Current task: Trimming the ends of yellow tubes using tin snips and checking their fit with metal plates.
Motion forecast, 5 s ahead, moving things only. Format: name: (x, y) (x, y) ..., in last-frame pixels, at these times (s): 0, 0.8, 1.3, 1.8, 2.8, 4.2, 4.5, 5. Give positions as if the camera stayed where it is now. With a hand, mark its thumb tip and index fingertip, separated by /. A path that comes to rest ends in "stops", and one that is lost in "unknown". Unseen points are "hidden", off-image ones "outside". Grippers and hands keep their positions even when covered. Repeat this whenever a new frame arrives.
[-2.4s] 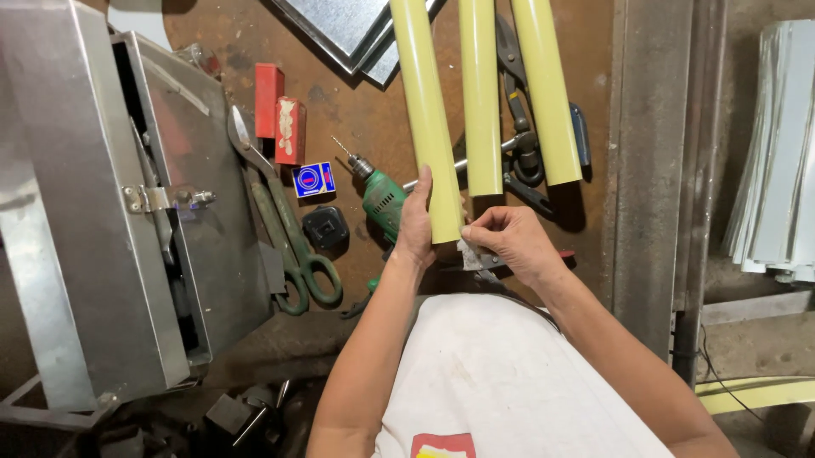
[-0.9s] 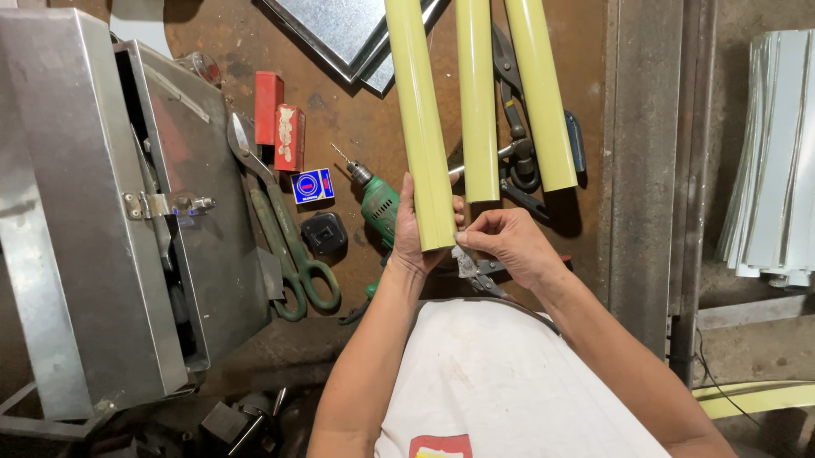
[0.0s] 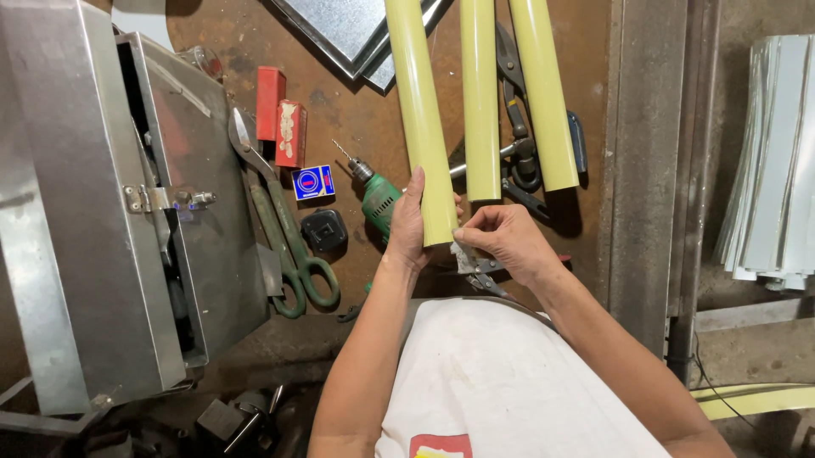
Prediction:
yellow tube: (422, 118) (423, 119) (427, 118) (426, 118) (416, 120) (409, 123) stops
left hand: (416, 169)/(446, 182) (417, 173)/(446, 185) (417, 173)/(453, 193) (429, 173)/(450, 190) (412, 173)/(442, 186) (411, 175)/(439, 188) (400, 177)/(436, 181) (398, 176)/(435, 185)

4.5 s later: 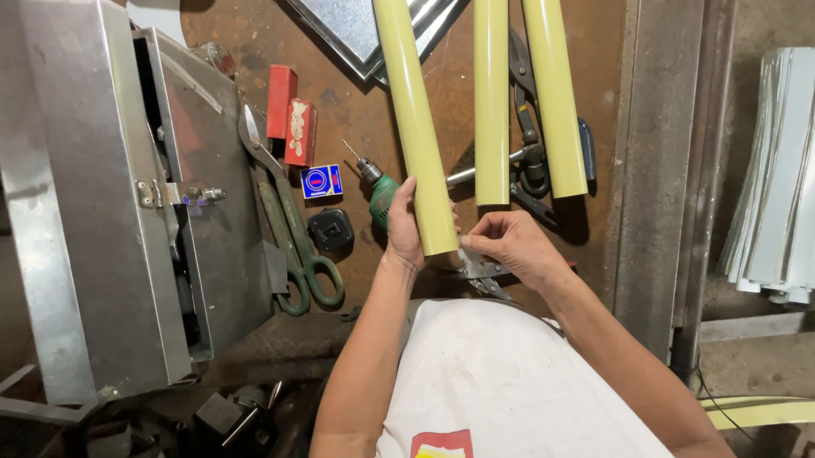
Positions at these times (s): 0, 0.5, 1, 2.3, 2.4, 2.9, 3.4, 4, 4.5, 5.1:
yellow tube: (415, 123) (414, 123) (406, 126) (404, 126) (402, 126) (403, 128) (399, 129) (407, 82) outside outside
tin snips with red and black handles: (495, 277) (495, 277) (495, 277) (495, 277) (495, 277) (507, 291) (502, 315) (523, 269) (493, 216) (483, 211)
small crumpled grey scrap: (470, 263) (467, 262) (463, 266) (488, 233) (489, 232) (497, 227) (497, 227) hidden hidden hidden
left hand: (407, 177)/(443, 182) (405, 176)/(441, 186) (399, 177)/(441, 175) (395, 176)/(432, 188) (393, 176)/(429, 190) (406, 178)/(431, 191) (390, 179)/(436, 193) (390, 137)/(443, 151) (396, 70)/(445, 87) (394, 43)/(446, 62)
right hand: (462, 241)/(469, 243) (459, 241)/(467, 243) (455, 244)/(463, 246) (501, 245)/(508, 230) (511, 269)/(523, 241) (517, 331)/(523, 261) (506, 321)/(508, 306) (524, 295)/(517, 259) (482, 258)/(469, 236) (474, 260)/(469, 234)

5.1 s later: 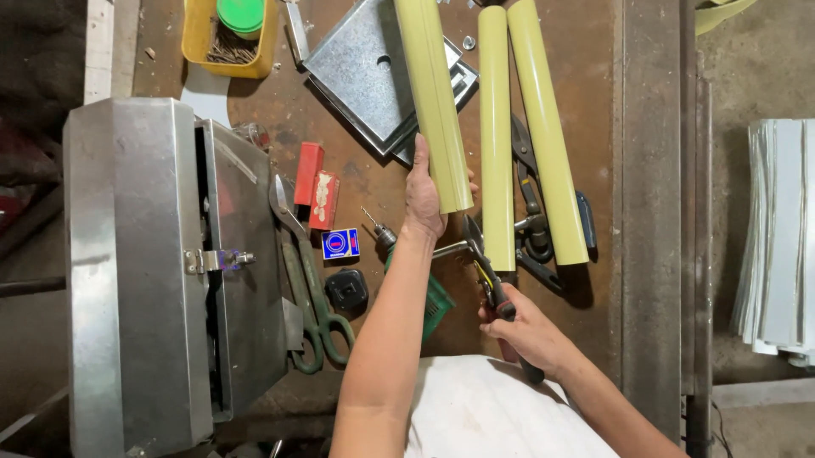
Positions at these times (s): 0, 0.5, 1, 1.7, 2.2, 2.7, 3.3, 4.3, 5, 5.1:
yellow tube: (433, 92) (433, 108) (434, 119) (433, 121) (433, 120) (427, 122) stops
tin snips with red and black handles: (495, 289) (486, 281) (482, 276) stops
left hand: (416, 138)/(460, 149) (425, 157)/(459, 170) (429, 163)/(454, 174) (429, 165)/(455, 175) (432, 169)/(454, 177) (421, 172)/(452, 181) stops
right hand: (487, 325)/(481, 299) (480, 310)/(476, 297) (475, 302)/(471, 290) stops

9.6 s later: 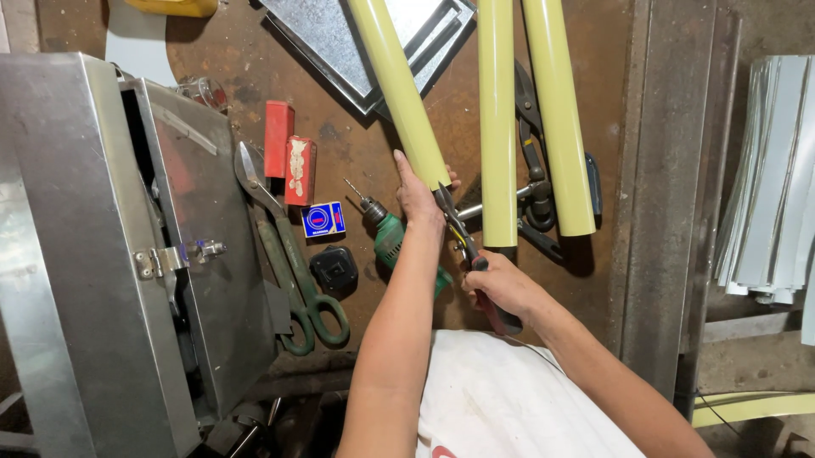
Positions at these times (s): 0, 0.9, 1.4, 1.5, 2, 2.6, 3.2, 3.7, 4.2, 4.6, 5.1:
yellow tube: (397, 83) (397, 83) (387, 83) (390, 83) (393, 84) (392, 85) (387, 84) (386, 87) (386, 87) (386, 86) (379, 86)
left hand: (395, 153)/(436, 159) (397, 149)/(432, 160) (389, 159)/(431, 163) (391, 160)/(431, 161) (392, 158)/(432, 162) (392, 157)/(434, 158) (388, 155)/(425, 161) (387, 156)/(425, 162) (386, 157)/(426, 161) (385, 157)/(427, 159) (379, 159)/(423, 162)

